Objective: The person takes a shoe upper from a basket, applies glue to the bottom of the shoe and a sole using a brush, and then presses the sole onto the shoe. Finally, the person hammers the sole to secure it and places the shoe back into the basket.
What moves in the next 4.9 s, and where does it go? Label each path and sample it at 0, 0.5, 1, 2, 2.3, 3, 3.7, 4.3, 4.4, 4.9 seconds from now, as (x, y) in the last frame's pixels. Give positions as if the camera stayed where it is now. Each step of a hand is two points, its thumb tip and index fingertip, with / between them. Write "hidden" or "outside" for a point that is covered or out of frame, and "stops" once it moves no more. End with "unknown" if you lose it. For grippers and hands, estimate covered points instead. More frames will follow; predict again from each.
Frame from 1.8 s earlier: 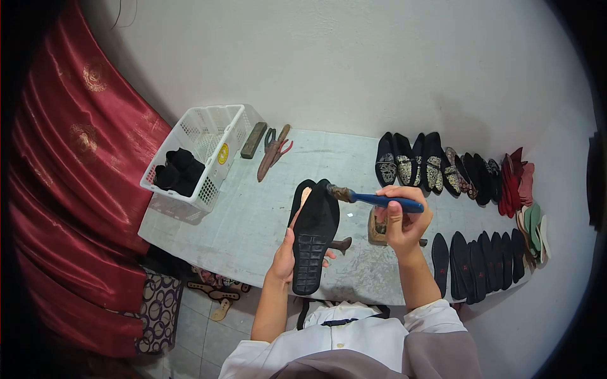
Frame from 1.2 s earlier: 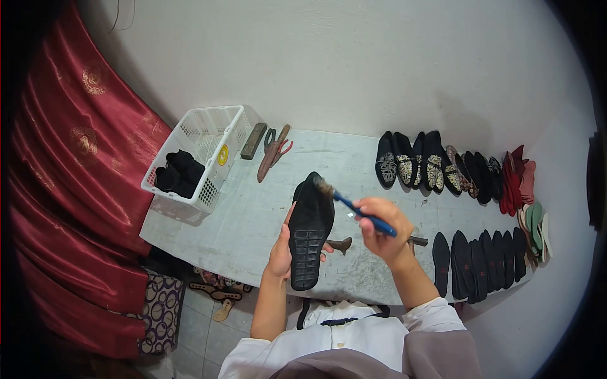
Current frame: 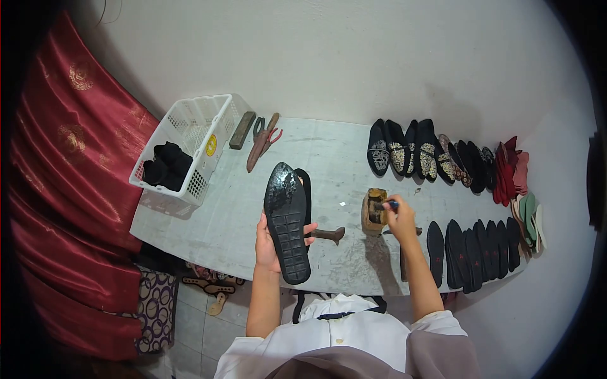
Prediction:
black rubber sole: (286, 223) (282, 223) (299, 225) (303, 219) (304, 220) (286, 210) (290, 210) (287, 202) (286, 200) (285, 219)
blue-handled glue brush: (389, 205) (388, 206) (354, 213) (364, 210) (361, 200) (321, 238) (305, 259) (302, 250) (310, 239) (323, 244)
left hand: (261, 214)/(292, 203) (248, 220)/(296, 218) (267, 220)/(309, 215) (270, 212)/(311, 205) (268, 212)/(314, 211) (257, 203)/(296, 193) (260, 207)/(294, 200) (253, 211)/(291, 196) (250, 214)/(289, 197) (252, 218)/(291, 204)
right hand: (385, 205)/(389, 202) (386, 211)/(390, 204) (353, 248)/(364, 230) (362, 258)/(369, 242) (358, 250)/(366, 229) (329, 269)/(330, 255) (316, 286)/(316, 275) (310, 283)/(312, 267) (320, 269)/(325, 253) (336, 275)/(340, 261)

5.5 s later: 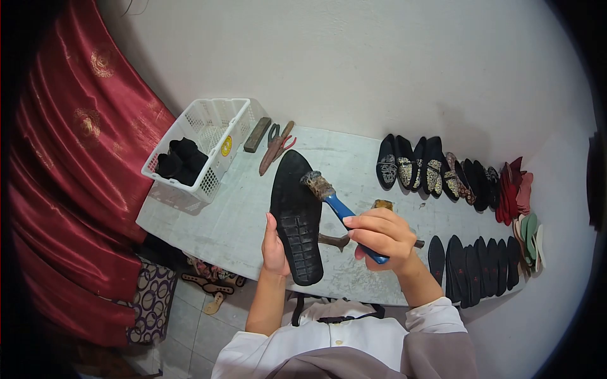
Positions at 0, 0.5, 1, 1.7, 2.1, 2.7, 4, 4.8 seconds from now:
black rubber sole: (297, 217) (292, 217) (281, 218) (270, 219) (278, 217) (278, 212) (289, 216) (289, 212)
blue-handled glue brush: (344, 214) (338, 241) (328, 256) (316, 259) (319, 253) (312, 236) (331, 233) (339, 230)
left hand: (266, 212)/(302, 202) (257, 214)/(296, 203) (249, 218)/(278, 201) (236, 219)/(270, 201) (244, 219)/(275, 202) (248, 215)/(280, 196) (253, 215)/(294, 196) (253, 210)/(302, 200)
right hand: (346, 251)/(353, 233) (336, 270)/(344, 256) (336, 286)/(333, 269) (324, 283)/(325, 269) (328, 277)/(329, 262) (315, 266)/(318, 254) (332, 261)/(337, 245) (339, 258)/(348, 240)

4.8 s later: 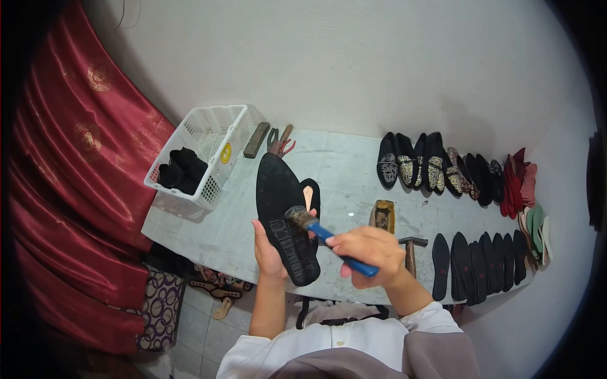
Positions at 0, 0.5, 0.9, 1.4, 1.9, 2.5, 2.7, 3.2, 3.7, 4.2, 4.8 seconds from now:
black rubber sole: (284, 219) (277, 221) (260, 220) (249, 220) (254, 221) (257, 220) (255, 219) (266, 220) (256, 200) (309, 206) (304, 217)
blue-handled glue brush: (329, 238) (329, 225) (322, 267) (316, 266) (325, 262) (332, 274) (365, 249) (394, 218) (385, 222) stops
left hand: (248, 219)/(296, 206) (239, 220)/(286, 204) (226, 221)/(253, 196) (215, 222)/(238, 194) (223, 222)/(246, 197) (226, 219)/(249, 195) (221, 219)/(244, 194) (232, 214)/(258, 193) (244, 201)/(248, 184) (291, 204)/(294, 197) (280, 230)/(291, 217)
right hand: (331, 266)/(338, 247) (329, 259)/(338, 239) (325, 291)/(324, 275) (321, 287)/(320, 275) (329, 276)/(333, 264) (340, 284)/(337, 278) (369, 261)/(372, 249) (393, 221)/(393, 216) (389, 237)/(380, 226) (316, 201)/(288, 217) (311, 219)/(313, 215)

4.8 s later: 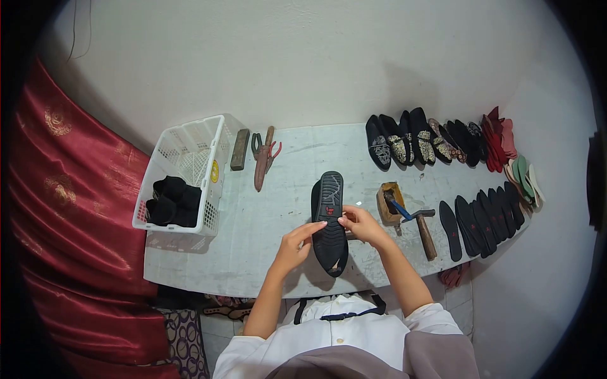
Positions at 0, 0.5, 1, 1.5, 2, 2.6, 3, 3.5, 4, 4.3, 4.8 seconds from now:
black rubber sole: (330, 220) (326, 226) (328, 227) (328, 227) (328, 227) (326, 227) (325, 245) (326, 248) (323, 249) (322, 248) (325, 231)
black shoe upper: (316, 213) (316, 213) (316, 213) (316, 213) (316, 213) (324, 231) (325, 247) (326, 250) (323, 251) (322, 250) (325, 235)
left hand: (311, 240)/(322, 224) (322, 248)/(313, 229) (323, 250)/(314, 231) (324, 251)/(314, 232) (324, 250)/(312, 231) (325, 248)/(316, 236) (334, 256)/(326, 240) stops
right hand: (336, 220)/(335, 215) (334, 230)/(339, 211) (336, 234)/(341, 215) (334, 236)/(341, 217) (334, 231)/(342, 205) (311, 222)/(321, 193) (299, 205)/(314, 177) unknown

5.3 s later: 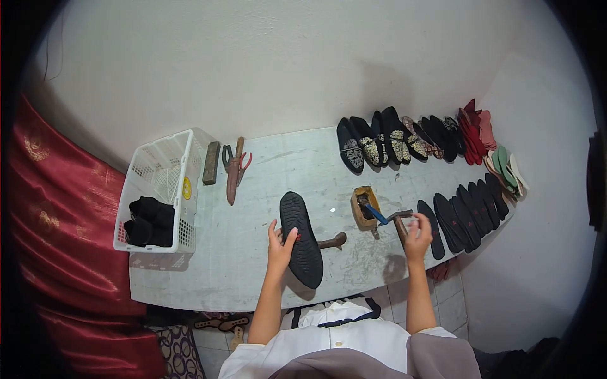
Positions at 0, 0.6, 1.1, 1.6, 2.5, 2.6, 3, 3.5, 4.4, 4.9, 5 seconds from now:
wooden-handled hammer: (401, 229) (403, 232) (425, 225) (311, 216) (319, 220) (324, 222) (320, 234) (313, 228) (320, 234) (324, 240) (327, 239)
left hand: (295, 229)/(276, 221) (305, 225)/(295, 224) stops
right hand: (414, 223)/(414, 215) (401, 237)/(411, 234) (415, 231)/(414, 238) (304, 232)/(313, 224) (309, 237)/(320, 233) (311, 237)/(322, 232) (307, 242)/(320, 234) (303, 246)/(319, 239) (312, 248)/(324, 243) (316, 252)/(325, 247) (320, 254)/(330, 249)

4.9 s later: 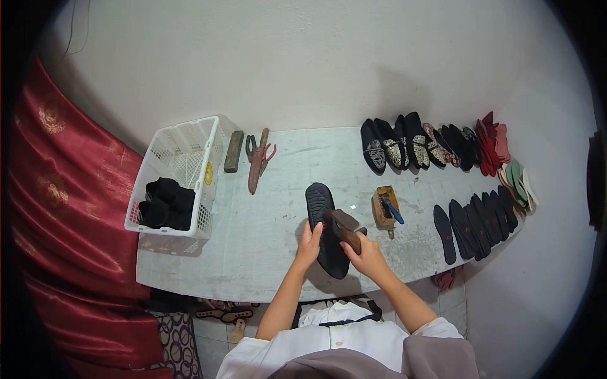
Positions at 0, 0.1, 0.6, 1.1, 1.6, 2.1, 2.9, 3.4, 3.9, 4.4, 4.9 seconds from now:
wooden-handled hammer: (348, 234) (352, 233) (359, 245) (374, 259) (373, 267) (366, 272) (356, 280) (349, 266) (350, 235) (336, 213) (341, 227)
right hand: (342, 244)/(351, 239) (346, 245)/(355, 242) (353, 255)/(359, 247) (362, 267)/(367, 258) (365, 279)/(372, 269) (368, 287)/(371, 281) (358, 290)/(359, 273) (353, 278)/(353, 261) (345, 247)/(350, 229) (335, 225)/(341, 211) (340, 244)/(347, 229)

